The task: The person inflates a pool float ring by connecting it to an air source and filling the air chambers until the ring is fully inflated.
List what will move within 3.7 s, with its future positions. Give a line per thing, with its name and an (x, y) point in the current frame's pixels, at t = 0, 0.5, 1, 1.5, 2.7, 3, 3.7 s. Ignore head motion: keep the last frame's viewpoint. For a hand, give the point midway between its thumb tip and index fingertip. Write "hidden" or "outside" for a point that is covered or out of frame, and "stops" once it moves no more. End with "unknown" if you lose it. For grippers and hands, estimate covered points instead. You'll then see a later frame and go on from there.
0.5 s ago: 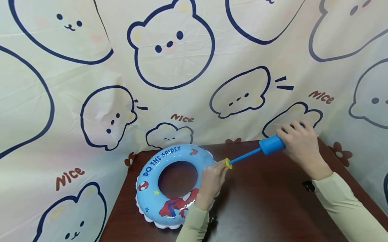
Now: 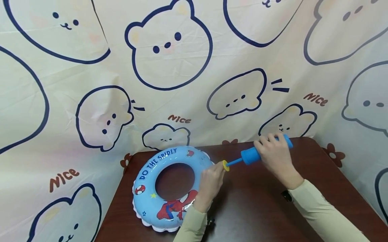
blue hand pump with yellow nozzle: (259, 153) (243, 159) (240, 158) (239, 157) (243, 162) (244, 164) (246, 165)
left hand: (223, 168) (223, 167) (222, 166) (202, 171) (201, 175) stops
right hand: (255, 147) (237, 153) (233, 158) (232, 157) (222, 170) stops

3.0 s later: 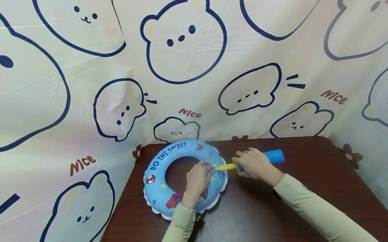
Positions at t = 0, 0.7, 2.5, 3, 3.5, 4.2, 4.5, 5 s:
blue hand pump with yellow nozzle: (255, 161) (256, 161) (318, 170) (320, 170) stops
right hand: (233, 168) (233, 168) (305, 161) (307, 160) (307, 158) (256, 150) (230, 160) (215, 168)

